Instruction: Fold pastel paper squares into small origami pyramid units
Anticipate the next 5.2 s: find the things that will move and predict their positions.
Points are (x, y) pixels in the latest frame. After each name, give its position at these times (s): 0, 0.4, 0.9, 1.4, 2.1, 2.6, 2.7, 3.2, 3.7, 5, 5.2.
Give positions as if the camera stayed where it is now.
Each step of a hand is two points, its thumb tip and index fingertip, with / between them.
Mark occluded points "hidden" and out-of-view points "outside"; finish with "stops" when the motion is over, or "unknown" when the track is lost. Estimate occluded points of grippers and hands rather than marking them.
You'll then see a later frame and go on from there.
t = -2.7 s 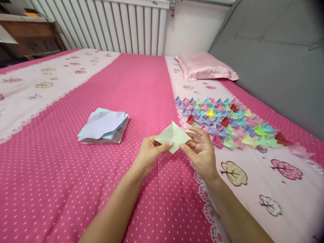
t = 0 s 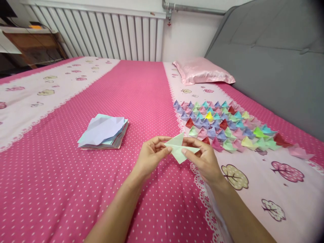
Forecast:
light green origami paper: (180, 148) (179, 145) (181, 145) (180, 143) (179, 140) (178, 147) (178, 147) (177, 153) (180, 151) (176, 147) (174, 144)
left hand: (175, 149)/(172, 141) (174, 149)/(173, 143) (176, 149)/(173, 134) (172, 147)/(168, 128) (173, 147)/(170, 136) (173, 147)/(172, 141) (172, 146)/(171, 141) (172, 147)/(170, 150) (175, 153)/(177, 156) (169, 144)/(167, 141) (168, 141)/(166, 140)
right hand: (182, 149)/(180, 140) (181, 147)/(180, 147) (184, 145)/(183, 147) (180, 150)/(185, 135) (188, 145)/(191, 130) (189, 148)/(186, 151) (189, 149)/(185, 151) (190, 156)/(184, 157) (188, 154)/(189, 154) (184, 155)/(181, 144) (184, 153)/(181, 143)

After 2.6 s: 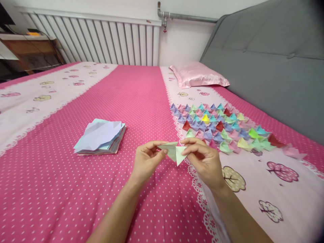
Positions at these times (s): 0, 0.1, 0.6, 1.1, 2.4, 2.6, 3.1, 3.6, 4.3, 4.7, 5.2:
left hand: (170, 151)/(169, 144) (169, 150)/(168, 145) (168, 151)/(167, 154) (172, 157)/(173, 160) (166, 148)/(164, 145) (164, 145)/(163, 144) (162, 144)/(161, 133) (169, 151)/(165, 133) (172, 157)/(172, 155) (171, 156)/(172, 155) (171, 154)/(171, 152)
right hand: (186, 152)/(182, 155) (186, 152)/(182, 155) (187, 159)/(181, 160) (184, 158)/(185, 158) (181, 159)/(178, 148) (181, 156)/(178, 147) (181, 154)/(179, 152) (192, 146)/(189, 140) (181, 154)/(180, 139) (182, 152)/(181, 144) (181, 155)/(180, 145)

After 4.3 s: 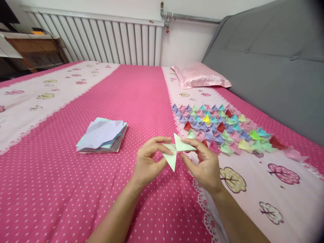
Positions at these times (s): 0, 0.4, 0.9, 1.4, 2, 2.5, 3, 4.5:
light green origami paper: (176, 149) (176, 150) (175, 150) (179, 152) (179, 155) (175, 150) (180, 156) (185, 151)
left hand: (173, 156)/(173, 155) (173, 156)/(174, 155) (172, 153)/(172, 151) (173, 156)/(175, 155) (171, 154)/(173, 153) (171, 151)/(170, 148) (170, 153)/(173, 152) (174, 153)/(176, 149)
right hand: (182, 154)/(182, 139) (183, 152)/(182, 143) (182, 155)/(181, 145) (187, 146)/(185, 139) (184, 148)/(187, 144) (180, 152)/(177, 148) (184, 149)/(181, 147) (176, 156)/(180, 146)

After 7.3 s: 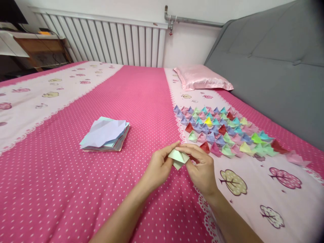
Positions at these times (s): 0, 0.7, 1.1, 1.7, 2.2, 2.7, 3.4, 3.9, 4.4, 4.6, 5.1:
light green origami paper: (178, 157) (175, 149) (177, 159) (181, 158) (176, 159) (158, 176) hidden hidden hidden (156, 171) (155, 173)
left hand: (174, 157)/(183, 145) (177, 153)/(171, 132) (183, 156)/(175, 136) (185, 167)/(183, 167) (168, 165)/(168, 166) (129, 223)/(131, 196) (124, 216)/(129, 201) (124, 217)/(128, 201) (121, 216)/(126, 200) (120, 217)/(125, 199) (118, 219)/(124, 201)
right hand: (186, 157)/(176, 148) (178, 156)/(173, 148) (180, 151)/(179, 148) (184, 148)/(183, 152) (175, 152)/(172, 154) (157, 169)/(157, 172) unknown

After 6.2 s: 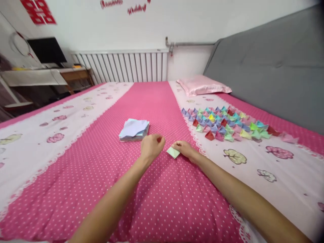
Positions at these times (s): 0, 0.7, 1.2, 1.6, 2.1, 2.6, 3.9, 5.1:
light green origami paper: (173, 152) (175, 155) (175, 156) (176, 156) (175, 156) (175, 156) (178, 160) (177, 159)
left hand: (162, 140)/(162, 145) (173, 155)/(175, 153) (174, 158)/(176, 153) (170, 156)/(176, 155) (168, 158)/(173, 156) (171, 157)/(176, 157) (173, 158)/(174, 158) (168, 162)/(175, 158)
right hand: (172, 145)/(172, 149) (179, 155)/(175, 151) (178, 156)/(174, 151) (183, 154)/(175, 150) (182, 161)/(178, 156) (178, 159)/(178, 157) (178, 158)/(179, 157) (186, 160)/(176, 156)

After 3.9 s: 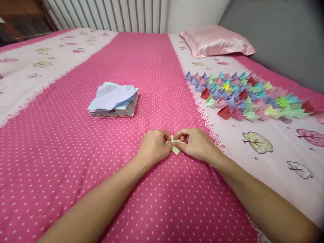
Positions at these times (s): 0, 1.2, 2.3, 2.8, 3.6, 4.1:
light green origami paper: (174, 145) (174, 144) (174, 129) (176, 131) (177, 123) (174, 127)
left hand: (168, 142)/(170, 142) (160, 149)/(170, 142) (175, 133)/(175, 131) (171, 130)/(172, 127) (175, 129)/(171, 124) (176, 129)/(175, 132)
right hand: (175, 142)/(175, 141) (186, 145)/(172, 139) (176, 132)/(172, 125) (186, 127)/(177, 127) (176, 131)/(177, 125) (174, 134)/(176, 126)

